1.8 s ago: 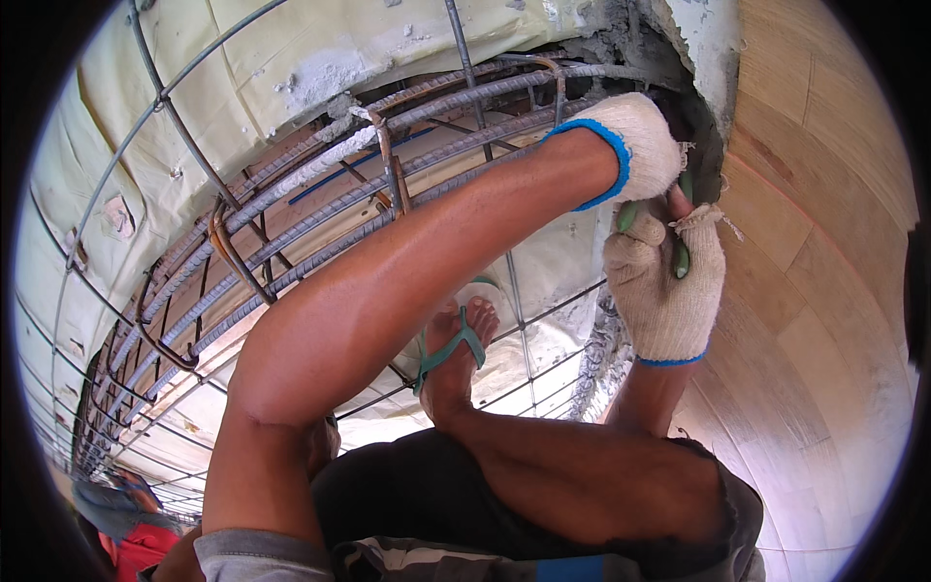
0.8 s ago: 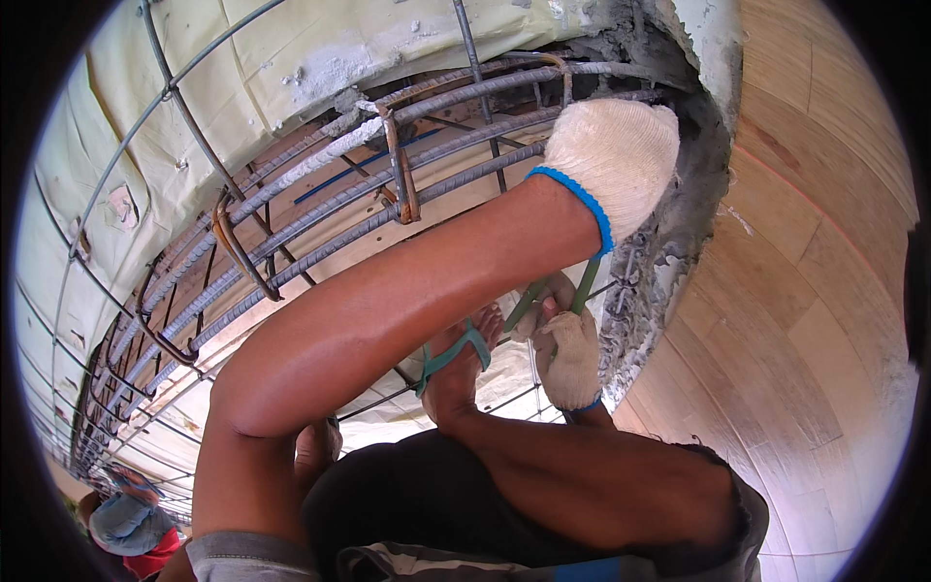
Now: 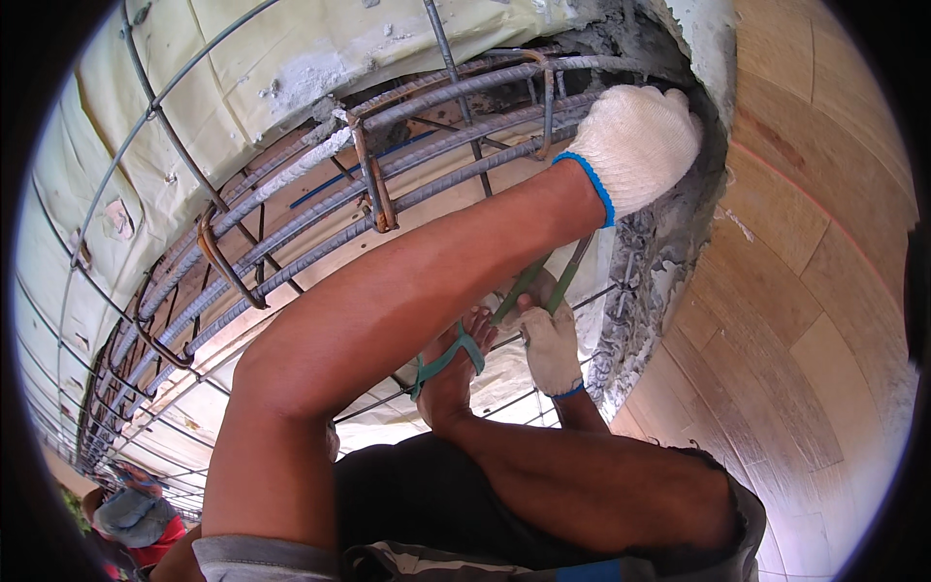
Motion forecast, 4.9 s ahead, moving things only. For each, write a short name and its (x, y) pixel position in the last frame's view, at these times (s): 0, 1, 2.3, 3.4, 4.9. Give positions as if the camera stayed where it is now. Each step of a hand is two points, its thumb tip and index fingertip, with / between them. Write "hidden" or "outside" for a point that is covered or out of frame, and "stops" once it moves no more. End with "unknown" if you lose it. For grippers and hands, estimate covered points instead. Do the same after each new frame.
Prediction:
green-handled pincers: (553, 274) (528, 320) hidden hidden (554, 289)
left hand: (662, 141)/(666, 126) (657, 188)/(631, 113) (669, 191)/(668, 123) (661, 176)/(688, 149) (699, 155)/(678, 132)
right hand: (526, 312)/(518, 276) (528, 302)/(523, 292) (531, 296)/(525, 284) (536, 288)/(530, 291) (528, 304)/(525, 287)

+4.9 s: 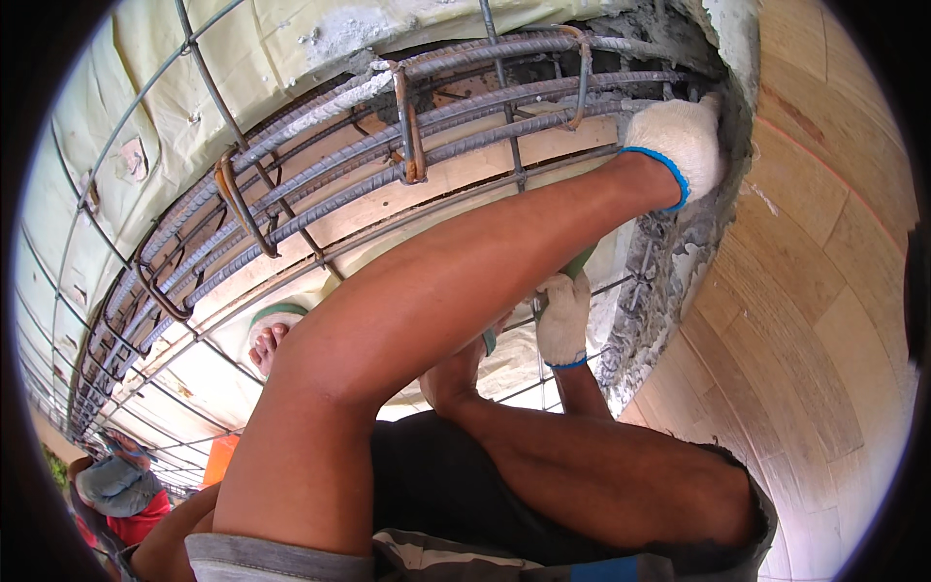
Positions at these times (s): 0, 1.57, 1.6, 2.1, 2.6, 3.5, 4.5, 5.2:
green-handled pincers: (570, 271) (581, 220) (582, 220) (597, 232) (589, 207) (510, 496) stops
left hand: (722, 143)/(701, 121) (139, 259)/(144, 198) (134, 283)/(132, 227) (216, 269)/(193, 234) (214, 355)/(188, 326) (90, 202)/(64, 171) unknown
right hand: (544, 281)/(541, 265) (554, 230)/(533, 233) (557, 229)/(535, 231) (593, 234)/(577, 220) (567, 199)/(578, 182) (474, 115)/(438, 57) unknown

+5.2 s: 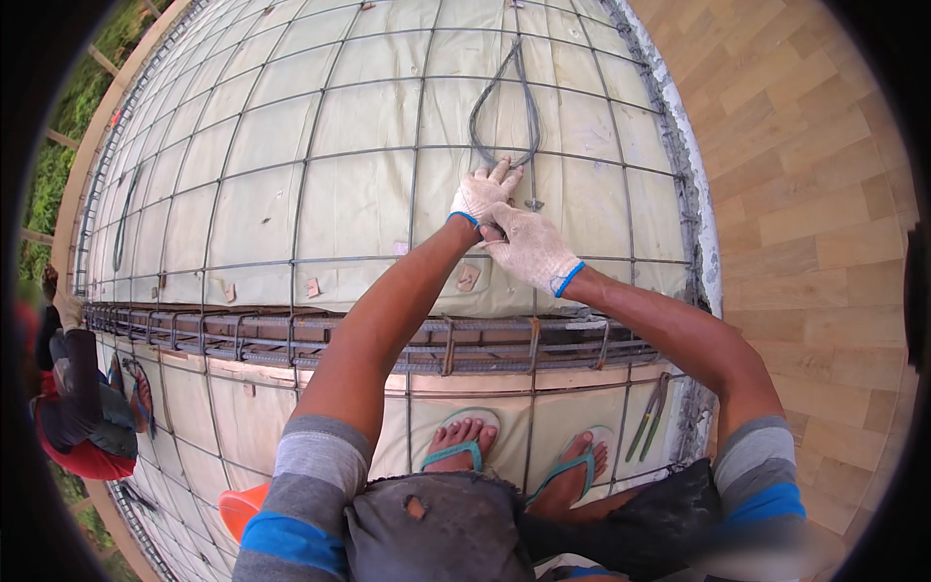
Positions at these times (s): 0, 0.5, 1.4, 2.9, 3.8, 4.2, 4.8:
thin strand of tie wire: (489, 218) (531, 340) (490, 346) (530, 351) (547, 356) (562, 364) (555, 388)
left hand: (509, 203)/(515, 168) (444, 245)/(503, 266) (434, 226)/(463, 217) (475, 271)/(507, 275) (502, 328)/(509, 367) (513, 376)/(513, 403) (518, 416)/(506, 443)
right hand: (487, 231)/(491, 222) (535, 382)/(539, 367) (531, 441)/(528, 433) (569, 415)/(557, 411) (591, 380)/(579, 370) (608, 352)/(589, 350) (596, 352)/(587, 362)

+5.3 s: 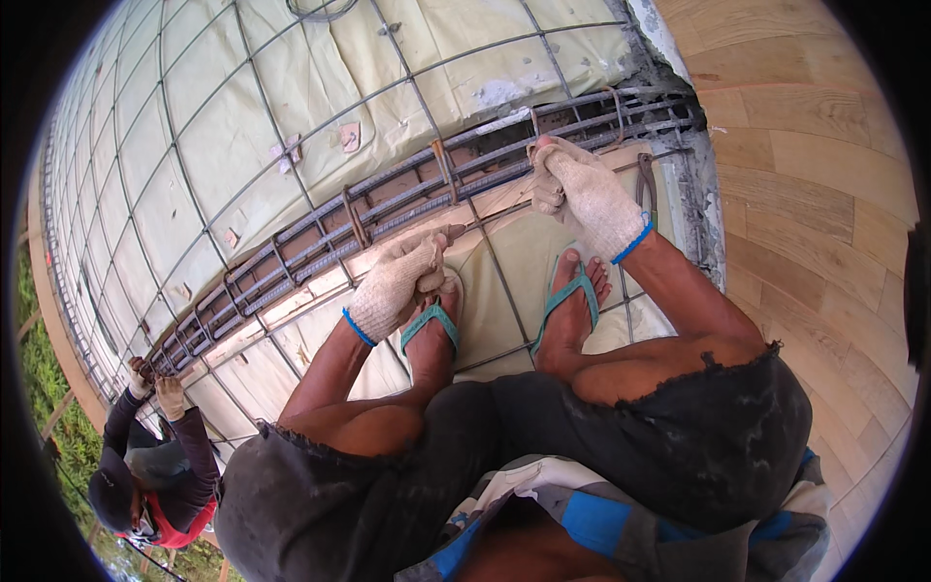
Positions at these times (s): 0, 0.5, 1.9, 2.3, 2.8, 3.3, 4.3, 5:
thin strand of tie wire: (495, 196) (516, 190) (485, 204) (477, 212) (472, 211) (447, 245) (472, 227) (454, 202)
left hand: (433, 239)/(457, 244) (483, 205)/(512, 235) (436, 174)/(446, 154) (402, 177)/(442, 171) (428, 165)/(468, 185) (399, 154)/(428, 185) (410, 141)/(440, 166) (404, 141)/(445, 148)
right hand: (542, 148)/(536, 155) (554, 130)/(546, 137) (512, 221)/(504, 214) (499, 224)/(494, 212) (487, 249)/(483, 230) (476, 282)/(469, 263) (497, 250)/(496, 280) (477, 239)/(465, 207)

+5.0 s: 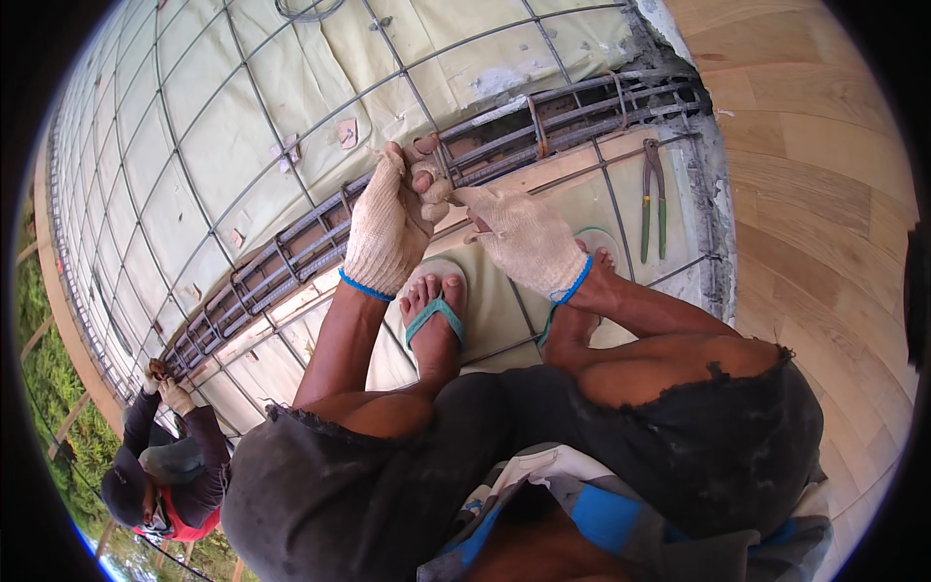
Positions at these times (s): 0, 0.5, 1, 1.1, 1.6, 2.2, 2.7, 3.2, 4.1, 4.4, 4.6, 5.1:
thin strand of tie wire: (448, 198) (450, 238) (483, 220) (516, 224) (547, 121) (563, 133) (564, 155) (589, 134) (594, 113) (601, 119) stops
left hand: (392, 139)/(435, 143) (364, 159)/(405, 192) (503, 187)/(482, 233) (542, 215)/(504, 229) (574, 54)/(565, 81) (569, 105)/(558, 104) (551, 129)/(561, 114) (565, 103)/(558, 93) (577, 81)/(567, 72) (599, 91)/(589, 77) (603, 86)/(589, 76) (604, 83)/(582, 76)
right hand: (473, 234)/(460, 202) (481, 254)/(474, 268) (480, 231)/(514, 262) (494, 226)/(526, 261) (548, 176)/(530, 151) (580, 161)/(566, 152) (595, 193)/(568, 169) (619, 159)/(601, 150) (617, 137)/(610, 124) (617, 149)/(615, 129) (619, 144)/(621, 132) (612, 148)/(624, 153)

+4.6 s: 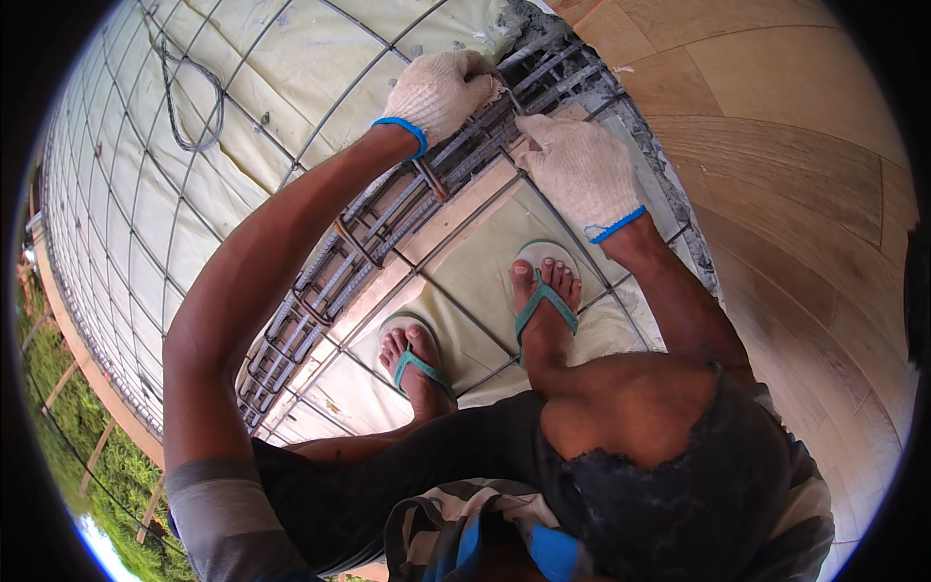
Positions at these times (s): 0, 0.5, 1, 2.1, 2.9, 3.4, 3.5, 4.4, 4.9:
thin strand of tie wire: (506, 119) (513, 114) (511, 106) (517, 80) (528, 83) (543, 98) (543, 96) (536, 91) (532, 86)
left hand: (492, 84)/(480, 75) (489, 82)/(471, 80) (490, 78)/(480, 87) (514, 93)/(491, 92) (523, 96)/(517, 84) (524, 93)/(510, 90) (524, 92)/(507, 89) (521, 95)/(509, 89) (517, 94)/(507, 88)
right hand: (528, 149)/(531, 130) (528, 150)/(550, 146) (522, 142)/(546, 136) (523, 61)/(535, 52) (538, 69)/(543, 57) (561, 92)/(563, 79) (557, 88)/(554, 79) (538, 89)/(548, 88) (534, 82)/(537, 98)

